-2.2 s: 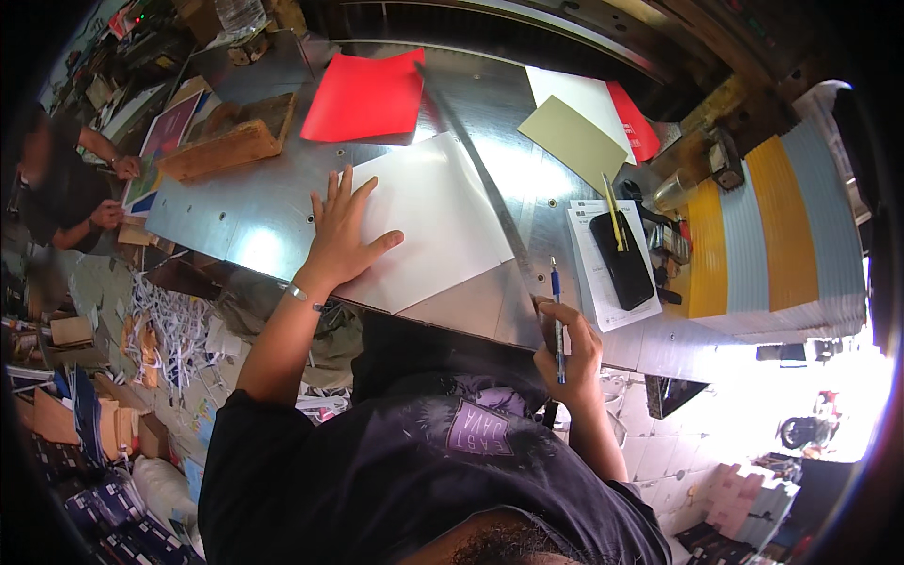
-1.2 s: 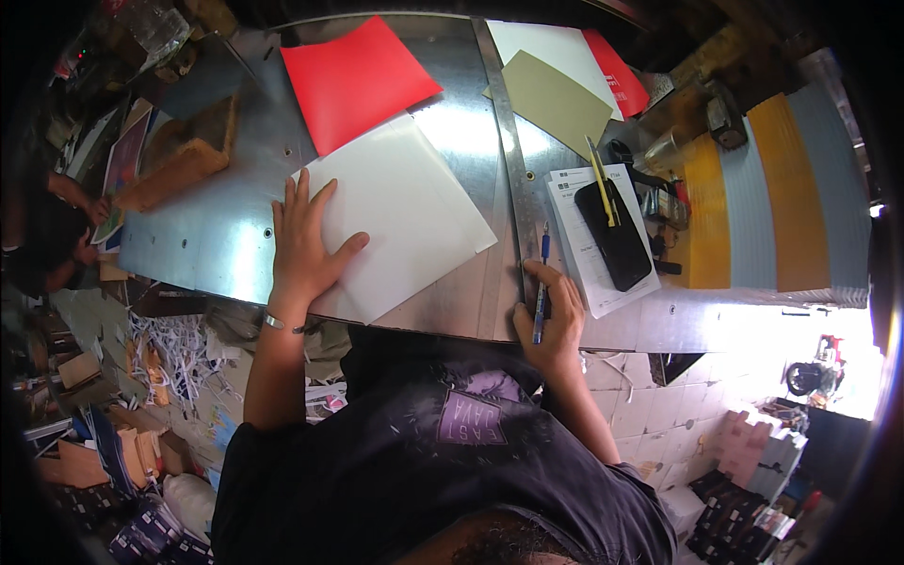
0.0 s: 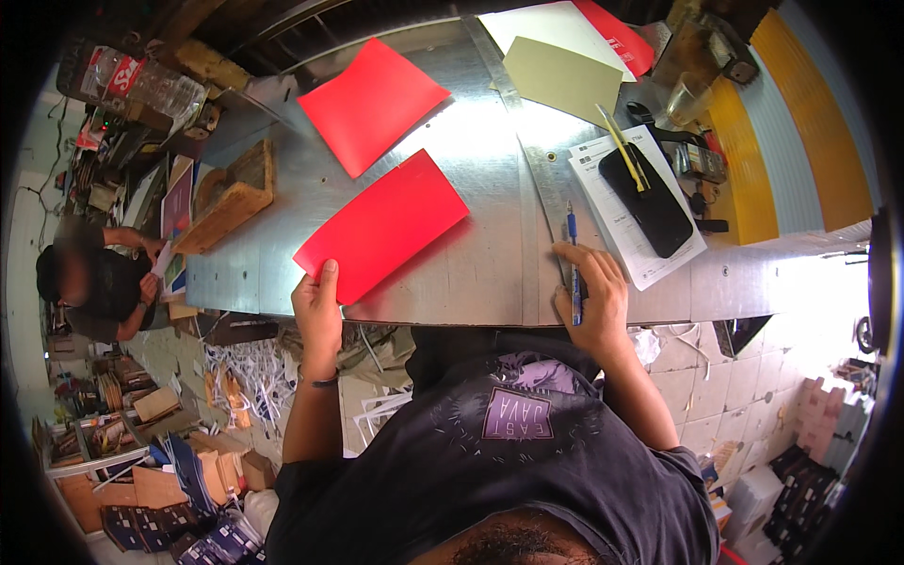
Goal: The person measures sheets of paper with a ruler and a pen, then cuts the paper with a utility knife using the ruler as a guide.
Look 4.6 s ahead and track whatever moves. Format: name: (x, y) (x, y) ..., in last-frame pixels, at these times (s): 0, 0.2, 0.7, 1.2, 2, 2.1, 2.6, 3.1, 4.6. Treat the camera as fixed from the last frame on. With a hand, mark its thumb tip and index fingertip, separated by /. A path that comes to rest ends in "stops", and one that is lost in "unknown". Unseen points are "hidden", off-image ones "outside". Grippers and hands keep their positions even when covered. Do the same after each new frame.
red paper sheet with white back: (384, 226) (385, 227) (386, 222) (374, 206) (309, 193) (312, 188) (318, 180) (385, 293) (398, 242)
left hand: (329, 262)/(340, 257) (329, 263)/(341, 258) (331, 260)/(341, 256) (317, 261)/(327, 251) (236, 257)/(241, 241) (240, 256)/(245, 240) (253, 252)/(255, 234) (278, 271)/(291, 277) (329, 228)/(328, 202)

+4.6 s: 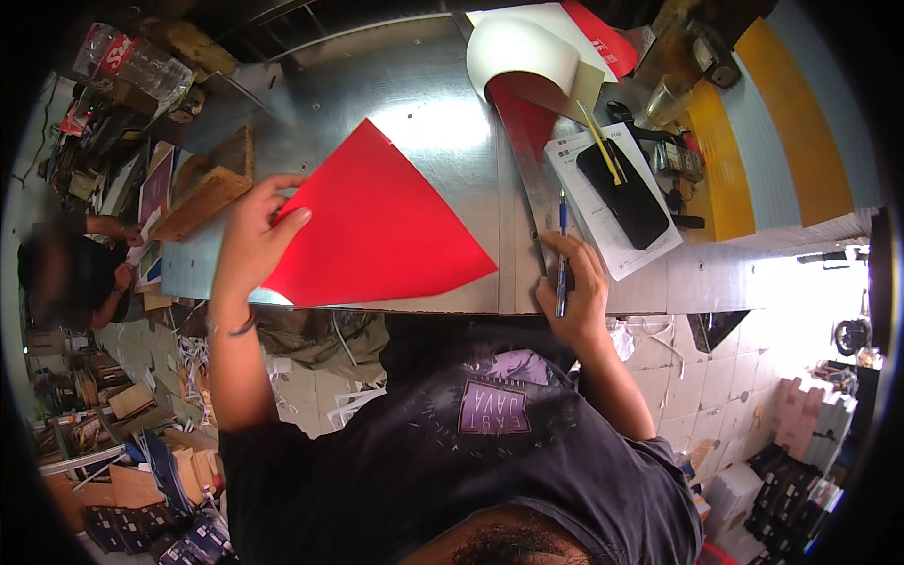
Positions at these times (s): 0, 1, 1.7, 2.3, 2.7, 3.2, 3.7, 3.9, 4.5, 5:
red paper sheet with white back: (376, 229) (399, 216) (390, 216) (375, 220) (377, 205) (369, 210) (367, 213) (370, 213) (385, 217) (386, 220)
long steel ruler: (527, 167) (432, 199) (445, 223) (429, 234) (420, 211) (416, 214) (424, 212) (430, 211) (425, 193) (426, 191)
blue ballpoint pen: (562, 254) (531, 300) (628, 241) (665, 214) (683, 201) stops
yellow utility knife: (600, 145) (600, 145) (600, 145) (598, 142) (598, 143) (527, 250) (472, 290) (481, 293) (499, 299) (505, 297)
left hand: (308, 213)/(308, 187) (399, 204)/(380, 168) (418, 194)/(393, 146) (404, 195)/(379, 149) (404, 189)/(381, 142) (398, 189)/(376, 144) (385, 184)/(366, 147) (391, 185)/(370, 147) (412, 195)/(379, 150) (418, 200)/(378, 150)
right hand: (552, 283)/(549, 236) (536, 326)/(517, 294) (617, 267)/(619, 226) (592, 163)/(605, 136) (599, 162)/(599, 147) (536, 265)/(542, 246) (473, 313)/(476, 259) (482, 314)/(485, 261) (498, 318)/(504, 271) (508, 312)/(509, 271)

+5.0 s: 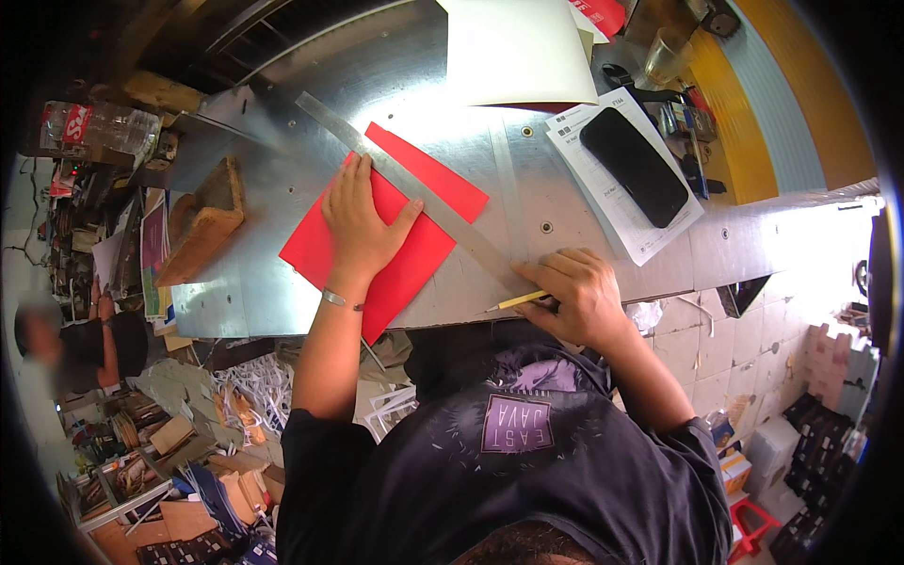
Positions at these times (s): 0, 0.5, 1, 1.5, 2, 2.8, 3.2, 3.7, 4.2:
right hand: (527, 311)/(521, 268) (537, 306)/(527, 266) (542, 302)/(531, 259) stops

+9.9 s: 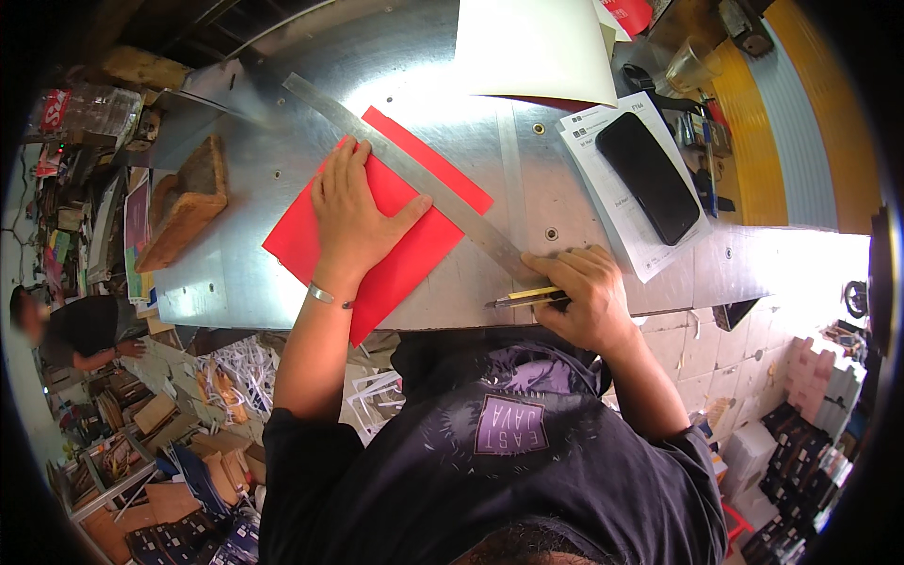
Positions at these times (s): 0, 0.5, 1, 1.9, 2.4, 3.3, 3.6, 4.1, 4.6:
long steel ruler: (421, 179) (418, 180) (418, 180) (418, 179) (419, 180) (419, 180) (419, 179) (420, 176) (445, 182)
yellow utility knife: (530, 295) (525, 297) (525, 297) (524, 295) (525, 297) (523, 297) (524, 296) (535, 289) (446, 117)
right hand: (548, 305)/(532, 258) (544, 306)/(532, 262) (544, 308)/(532, 262) (544, 308)/(531, 263) (543, 310)/(530, 263) (544, 310)/(532, 264) (544, 309)/(532, 263) (545, 299)/(536, 260) (463, 142)/(453, 116)

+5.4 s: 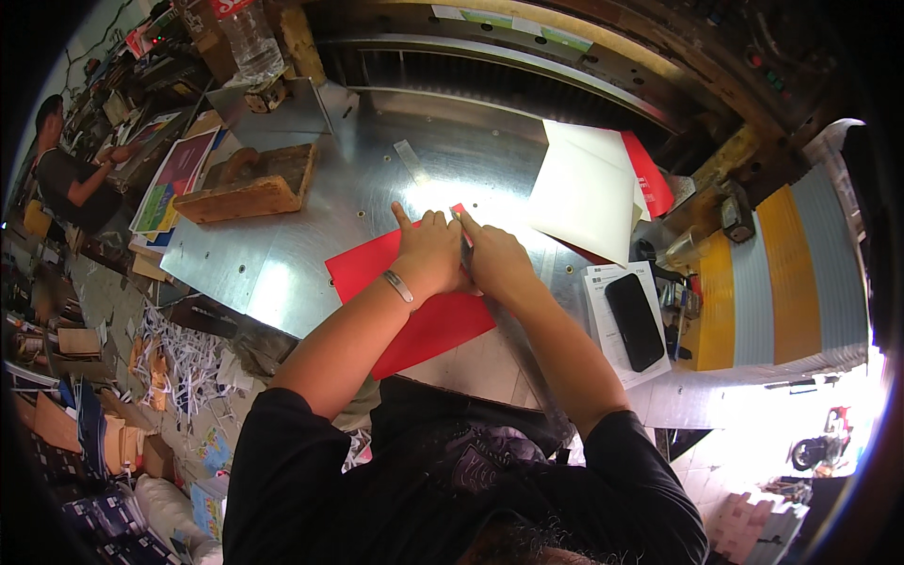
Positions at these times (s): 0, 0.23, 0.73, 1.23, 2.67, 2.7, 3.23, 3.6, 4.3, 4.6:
long steel ruler: (497, 308) (496, 311) (492, 315) (481, 283) (482, 294) (482, 294) (482, 292) (488, 299) (474, 269) (476, 285)
yellow utility knife: (465, 240) (462, 241) (461, 246) (502, 247) (520, 330) (520, 330) (520, 328) (543, 336) (522, 360) (503, 404)
left hand: (471, 292)/(445, 232) (466, 288)/(444, 233) (469, 298)/(443, 227) (474, 294)/(441, 231) (468, 293)/(436, 233) (468, 293)/(436, 233) (471, 293)/(437, 233) (472, 291)/(437, 231) (433, 395)/(414, 317) (422, 390)/(413, 325)
right hand: (476, 257)/(466, 213) (474, 253)/(466, 217) (472, 254)/(462, 220) (516, 282)/(508, 238) (540, 382)/(533, 327) (540, 382)/(533, 327) (545, 374)/(532, 326) (542, 366)/(553, 336) (529, 385)/(548, 374) (530, 414)/(537, 395)

